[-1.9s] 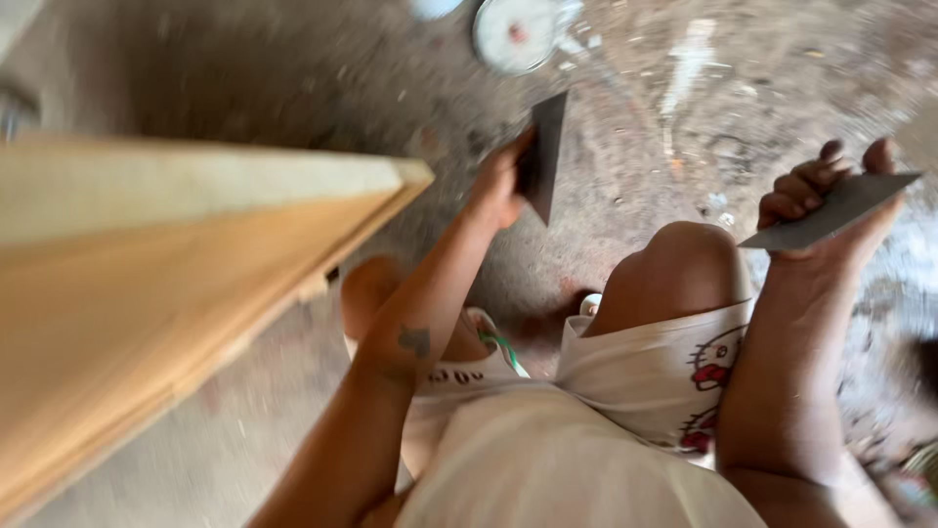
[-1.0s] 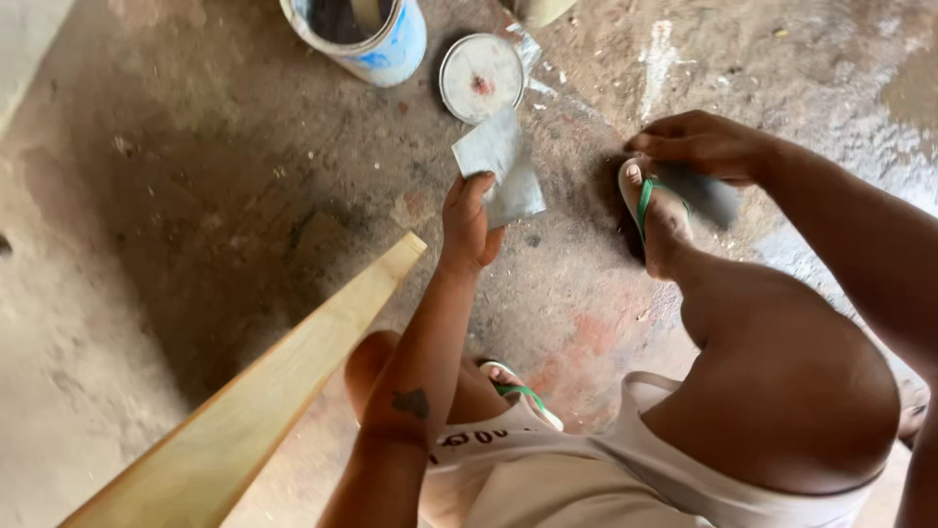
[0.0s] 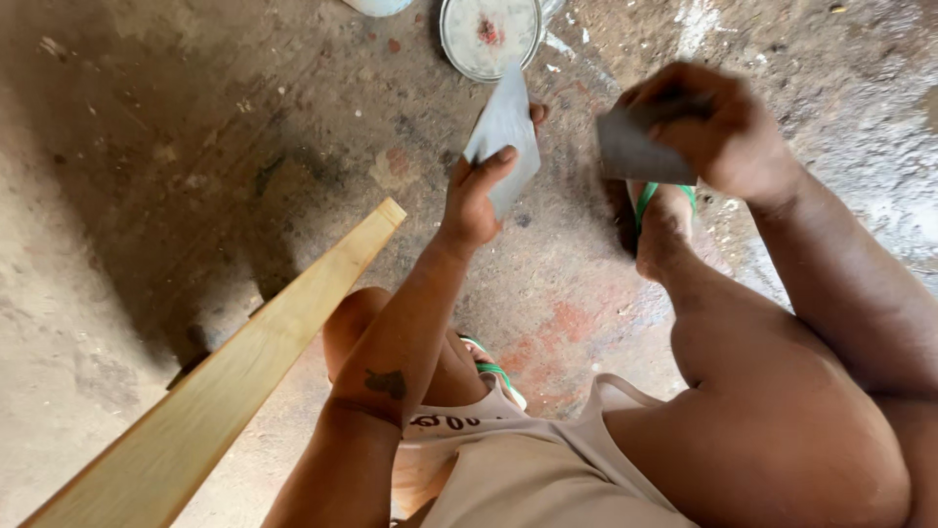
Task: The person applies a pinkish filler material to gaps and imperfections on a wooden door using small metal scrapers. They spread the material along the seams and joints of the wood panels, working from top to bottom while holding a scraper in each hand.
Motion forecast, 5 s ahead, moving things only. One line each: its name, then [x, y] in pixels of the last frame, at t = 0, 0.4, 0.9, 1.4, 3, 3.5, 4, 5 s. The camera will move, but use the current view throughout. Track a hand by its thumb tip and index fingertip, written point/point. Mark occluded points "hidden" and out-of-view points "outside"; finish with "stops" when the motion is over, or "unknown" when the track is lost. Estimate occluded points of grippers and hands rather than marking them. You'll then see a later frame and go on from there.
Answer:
large light-gray metal scraper: [506, 139] [505, 151] [547, 182] [565, 216] [458, 148] [421, 20] [425, 29] outside
dark metal scraper: [645, 144] [636, 150] [611, 169] [606, 165] outside hidden hidden outside
left hand: [505, 156]/[519, 112] [499, 149]/[455, 84] [540, 165]/[554, 112] [561, 163]/[579, 144] [424, 153]/[429, 168] [393, 9]/[402, 43] [393, 13]/[397, 37] outside
right hand: [666, 132]/[642, 109] [640, 136]/[645, 123] [621, 145]/[605, 130] [622, 141]/[603, 127] outside unknown

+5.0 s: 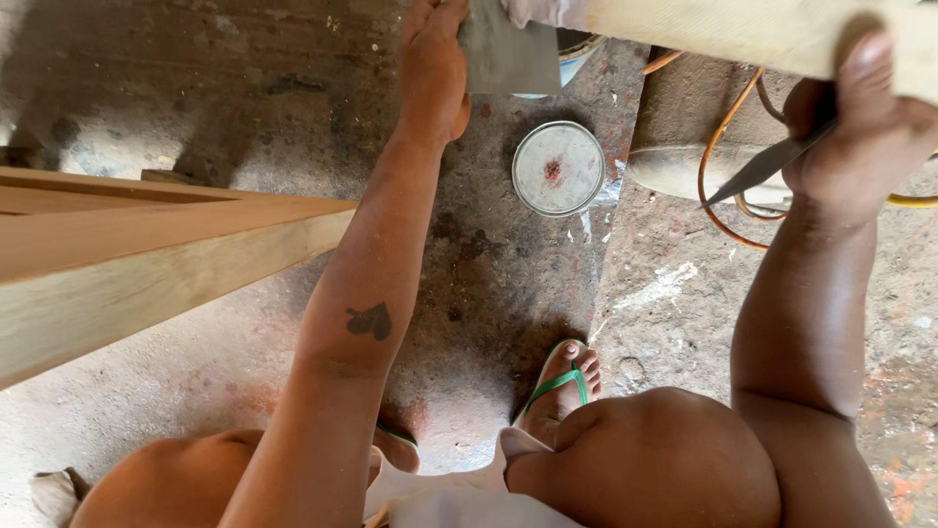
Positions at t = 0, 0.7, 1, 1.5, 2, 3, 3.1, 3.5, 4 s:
large light-gray metal scraper: [510, 47] [490, 55] [504, 71] [491, 75] [459, 196] [483, 203] [482, 206] [473, 211] [477, 214]
dark metal scraper: [762, 166] [809, 236] [824, 233] [806, 81] [615, 296] [589, 203] [584, 195] [572, 188] [564, 183]
flat wooden stirring stick: [740, 29] [729, 108] [754, 93] outside hidden hidden hidden hidden hidden
left hand: outside [462, 13]/[480, 17] [470, 21]/[494, 17] [451, 76]/[452, 50] [428, 208]/[416, 182] [438, 196]/[450, 185] [437, 198]/[447, 189] [430, 205]/[435, 199] [435, 204]/[441, 201]
right hand: [873, 62]/[820, 91] [836, 183]/[836, 141] [881, 154]/[860, 114] [858, 20]/[803, 37] [622, 214]/[575, 247] [597, 207]/[587, 197] [586, 198]/[578, 186] [578, 197]/[571, 185] [570, 193]/[567, 182]

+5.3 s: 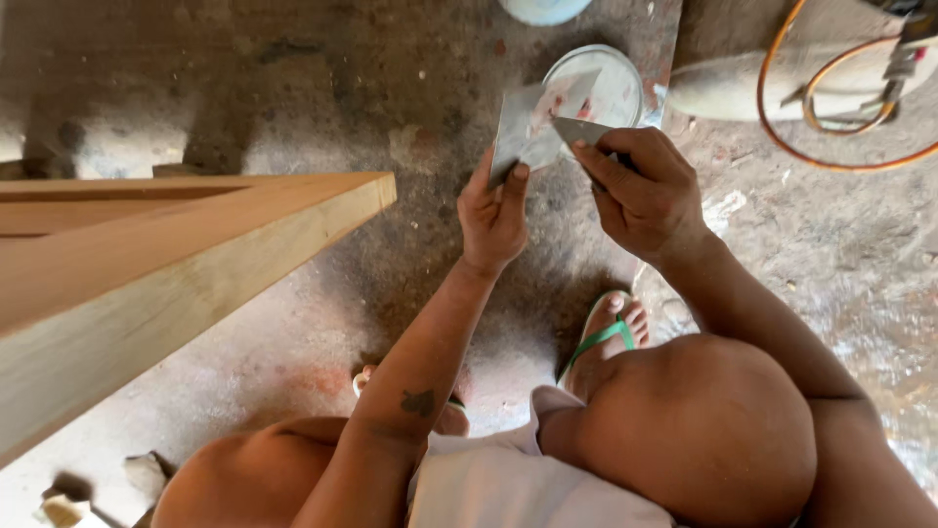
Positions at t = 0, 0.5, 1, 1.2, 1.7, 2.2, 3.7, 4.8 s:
large light-gray metal scraper: [535, 122] [540, 117] [544, 111] [551, 119] [537, 118] [546, 121] [550, 115] [528, 102]
dark metal scraper: [585, 135] [581, 141] [589, 123] [616, 99] [611, 115] [608, 119] [594, 122] [606, 94]
left hand: [524, 175]/[514, 139] [528, 172]/[520, 136] [530, 165]/[521, 129] [532, 164]/[524, 128] [527, 165]/[513, 126] [533, 164]/[521, 125] [537, 163]/[528, 123] [505, 140]/[524, 155]
right hand: [597, 165]/[584, 145] [588, 165]/[574, 147] [610, 150]/[595, 127] [610, 144]/[598, 118] [602, 149]/[583, 126] [608, 150]/[592, 126] [608, 151]/[589, 124] [594, 131]/[577, 108]

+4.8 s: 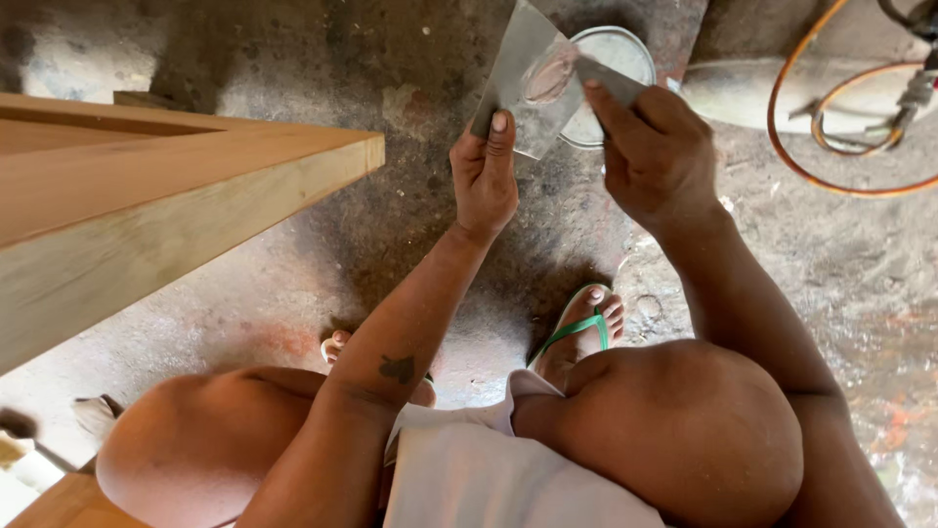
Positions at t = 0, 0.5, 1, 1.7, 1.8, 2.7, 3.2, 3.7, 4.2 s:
large light-gray metal scraper: [528, 81] [524, 81] [514, 90] [564, 98] [596, 122] hidden hidden hidden hidden
dark metal scraper: [611, 82] [607, 100] [599, 121] [733, 133] [740, 149] hidden hidden hidden [706, 469]
left hand: [500, 119]/[518, 138] [489, 110]/[510, 134] [476, 106]/[505, 114] [497, 77]/[528, 76] [540, 87]/[571, 83] unknown
right hand: [594, 121]/[579, 95] [598, 136]/[574, 113] [596, 152]/[580, 136] [755, 104]/[748, 74] [779, 94]/[752, 29] outside unknown

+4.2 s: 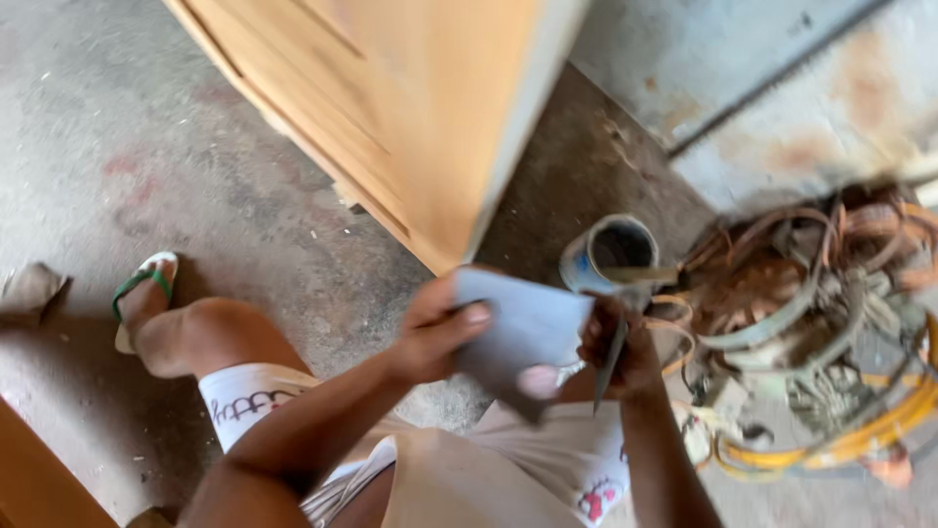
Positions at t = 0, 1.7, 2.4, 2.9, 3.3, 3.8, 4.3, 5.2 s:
large light-gray metal scraper: [519, 337] outside outside [127, 73] [167, 34] [186, 80] [202, 94] [238, 130]
dark metal scraper: [610, 359] [290, 410] [273, 226] [128, 138] [168, 94] [355, 216] [378, 198] [367, 193]
left hand: [477, 307]/[498, 286] outside outside [95, 63]/[123, 76] [135, 28]/[171, 51] [170, 66]/[193, 78] [189, 79]/[207, 89] [228, 113]/[237, 121]
right hand: [632, 340]/[599, 312] [321, 433]/[332, 391] [276, 217]/[289, 214] [103, 153]/[95, 137] [151, 98]/[146, 77] [368, 216]/[369, 206] [377, 200]/[386, 190] [367, 199]/[375, 180]

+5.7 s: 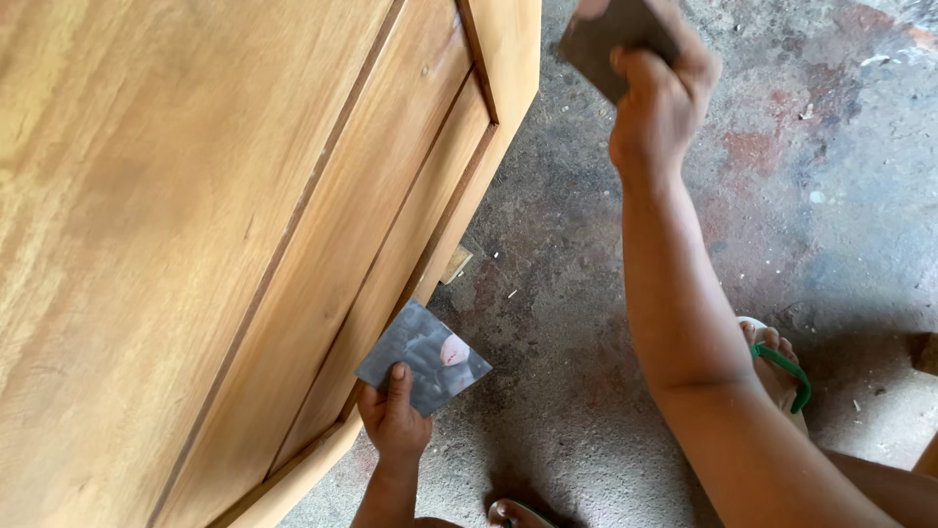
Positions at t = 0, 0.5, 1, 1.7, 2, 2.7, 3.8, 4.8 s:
large light-gray metal scraper: [424, 358] [422, 349] [438, 340] [425, 346] [394, 351] [359, 376] [743, 182] outside
dark metal scraper: [613, 41] hidden hidden outside [536, 125] [506, 277] outside outside
left hand: [399, 369]/[400, 351] [403, 361]/[407, 347] [418, 351]/[421, 336] [407, 357]/[407, 340] [363, 361]/[359, 334] [370, 413]/[343, 390] [734, 290]/[614, 194] outside
right hand: [619, 63]/[609, 23] outside outside outside [550, 123]/[533, 108] [520, 264]/[477, 219] outside outside

